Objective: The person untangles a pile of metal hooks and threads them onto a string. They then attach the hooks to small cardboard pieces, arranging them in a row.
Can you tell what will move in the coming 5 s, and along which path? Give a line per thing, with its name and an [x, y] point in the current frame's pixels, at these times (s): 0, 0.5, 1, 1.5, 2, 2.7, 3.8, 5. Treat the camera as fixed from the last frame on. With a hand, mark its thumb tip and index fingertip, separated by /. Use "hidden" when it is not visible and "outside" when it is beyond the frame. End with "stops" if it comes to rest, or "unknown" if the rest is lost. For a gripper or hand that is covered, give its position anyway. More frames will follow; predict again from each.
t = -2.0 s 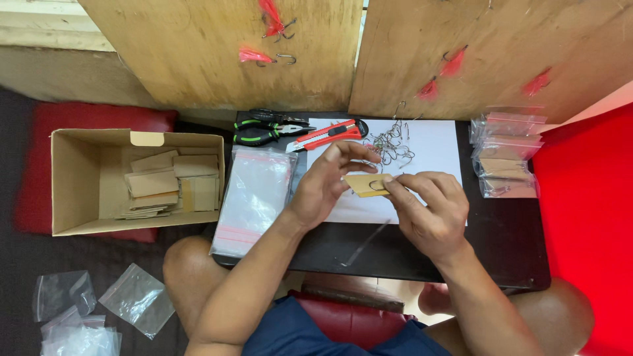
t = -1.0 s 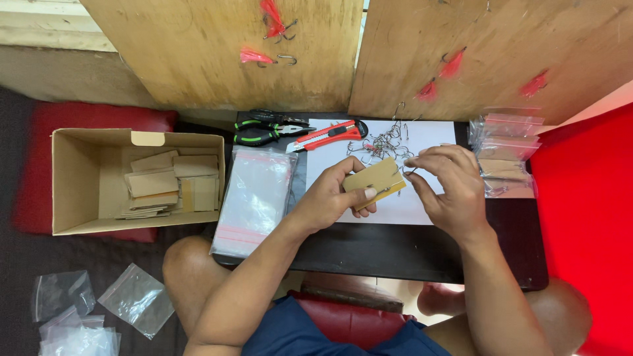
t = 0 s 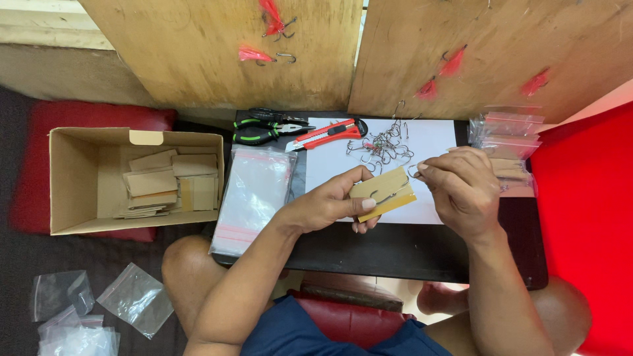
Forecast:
small cardboard card: [382, 193] [376, 191] [370, 205] [378, 195] [388, 184] [377, 177] [380, 175] [366, 165]
string of metal hooks: [401, 185] [398, 187] [391, 204] [391, 198] [399, 183] [383, 172] [381, 169] [372, 169]
left hand: [376, 204]/[379, 197] [370, 197]/[374, 189] [359, 208]/[372, 198] [369, 198]/[383, 173] [378, 186]/[384, 184] [376, 175]/[373, 180] [380, 179]/[375, 181] [347, 155]/[340, 164]
right hand: [420, 169]/[419, 173] [417, 174]/[416, 178] [399, 200]/[402, 180] [411, 188]/[402, 186] [406, 182]/[401, 171] [389, 186]/[387, 183] stops

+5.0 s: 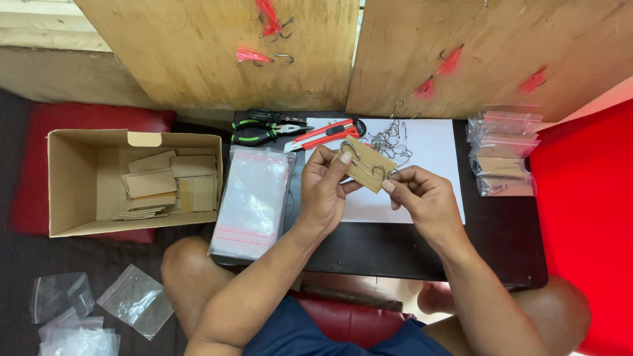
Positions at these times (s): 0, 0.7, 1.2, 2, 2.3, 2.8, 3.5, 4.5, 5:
small cardboard card: [365, 164] [383, 165] [371, 165] [377, 169] [378, 171] [387, 196] [382, 175] [392, 182] [388, 185]
string of metal hooks: [371, 168] [400, 174] [382, 170] [387, 171] [393, 176] [402, 198] [394, 177] [401, 187] [402, 179]
left hand: [346, 154]/[339, 163] [386, 182]/[398, 167] [362, 171]/[372, 160] [367, 171]/[376, 167] [371, 171]/[379, 170] [377, 190]/[385, 191] [371, 175]/[381, 172] [379, 181]/[385, 179] [381, 182]/[383, 176]
right hand: [385, 181]/[387, 182] [402, 181]/[403, 185] [398, 182]/[387, 172] [400, 178]/[396, 174] [400, 180]/[399, 178] [409, 194]/[409, 194] [401, 187]/[402, 183] [408, 190]/[412, 195] [408, 178]/[407, 177]

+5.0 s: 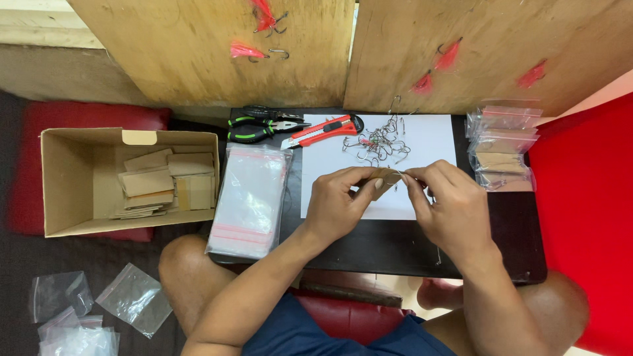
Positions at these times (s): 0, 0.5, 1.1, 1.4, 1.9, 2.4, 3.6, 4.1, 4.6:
small cardboard card: [386, 182] [383, 182] [376, 176] [373, 167] [355, 155] [357, 156] [359, 155] stops
string of metal hooks: [400, 175] [384, 173] [372, 169] [367, 165] [354, 157] [359, 159] stops
left hand: [379, 179]/[381, 173] [380, 177]/[381, 169] [372, 171]/[373, 165] [366, 166]/[365, 162] [346, 155]/[343, 154] [346, 155]/[344, 156] [343, 157]/[334, 126] [345, 156]/[339, 126] [339, 151]/[334, 126]
right hand: [406, 175]/[405, 174] [412, 172]/[400, 161] [407, 177]/[385, 157] [403, 182]/[380, 158] [408, 182]/[394, 170] [402, 187]/[387, 182] [386, 179]/[370, 175] [386, 176]/[371, 193] [389, 173]/[375, 185]

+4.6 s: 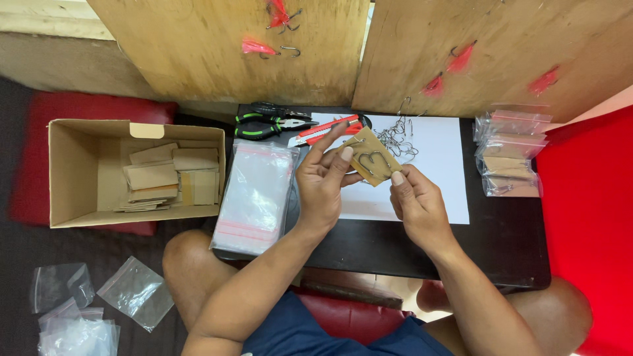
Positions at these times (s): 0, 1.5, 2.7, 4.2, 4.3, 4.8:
small cardboard card: [370, 156] [375, 165] [374, 179] [388, 180] [387, 180] [387, 189]
string of metal hooks: [370, 160] [376, 166] [381, 178] [394, 180] [392, 180] [392, 188]
left hand: [347, 150]/[342, 125] [361, 163]/[349, 144] [374, 179]/[376, 167] [369, 182]/[379, 173] [371, 181]/[377, 174] [375, 185]/[378, 181]
right hand: [397, 174]/[381, 186] [405, 172]/[390, 186] [418, 168]/[410, 168] [418, 174]/[417, 171] [418, 176]/[416, 173] [423, 171]/[421, 170]

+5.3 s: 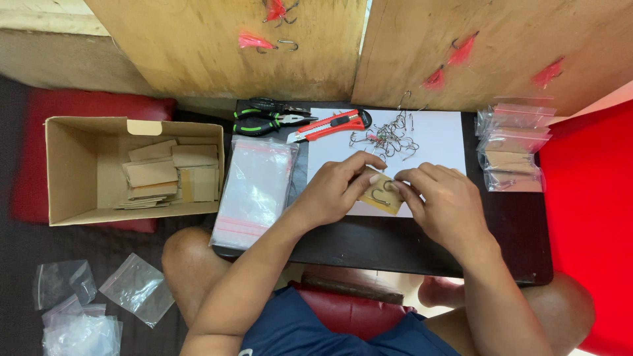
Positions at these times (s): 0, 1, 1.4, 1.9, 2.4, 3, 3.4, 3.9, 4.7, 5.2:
small cardboard card: [381, 192] [386, 178] [383, 175] [385, 183] [386, 187] [385, 191] [380, 184] [380, 180] [378, 178] [371, 163]
string of metal hooks: [384, 193] [388, 171] [390, 166] [392, 173] [390, 179] [388, 185] [381, 177] [380, 173] [378, 173] [372, 166]
left hand: [373, 175]/[383, 165] [378, 179]/[381, 156] [376, 174]/[380, 149] [378, 180]/[378, 148] [377, 180]/[383, 152] [379, 184]/[381, 159] [376, 177]/[376, 146] [374, 172]/[382, 144] [369, 169]/[373, 146] [360, 161]/[363, 133]
right hand: [400, 184]/[400, 180] [402, 176]/[408, 168] [410, 173]/[409, 166] [409, 167]/[409, 167] [410, 170]/[409, 173] [406, 175]/[405, 178] [396, 172]/[393, 169] [397, 170]/[390, 164] [397, 175]/[385, 164] [392, 179]/[395, 170]

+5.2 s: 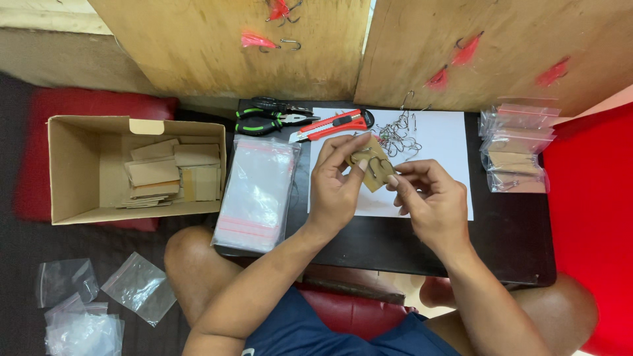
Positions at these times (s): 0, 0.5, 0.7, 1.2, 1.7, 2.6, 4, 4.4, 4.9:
small cardboard card: [373, 163] [371, 157] [382, 157] [382, 161] [383, 167] [380, 176] [374, 171] [376, 166] [373, 161]
string of metal hooks: [374, 166] [372, 158] [380, 159] [380, 163] [382, 170] [383, 179] [379, 174] [376, 170] [373, 167]
left hand: [362, 161]/[365, 133] [360, 158]/[353, 126] [367, 159]/[356, 123] [379, 168]/[373, 131] [365, 152]/[373, 143] [368, 165]/[375, 152] [370, 164]/[374, 157] [364, 161]/[367, 150] [364, 151]/[365, 146]
right hand: [394, 180]/[397, 170] [395, 170]/[391, 165] [408, 171]/[403, 165] [410, 171]/[407, 164] [408, 175]/[406, 172] [407, 181]/[405, 176] [420, 159]/[418, 162] [400, 161]/[395, 157] [386, 173]/[384, 173]

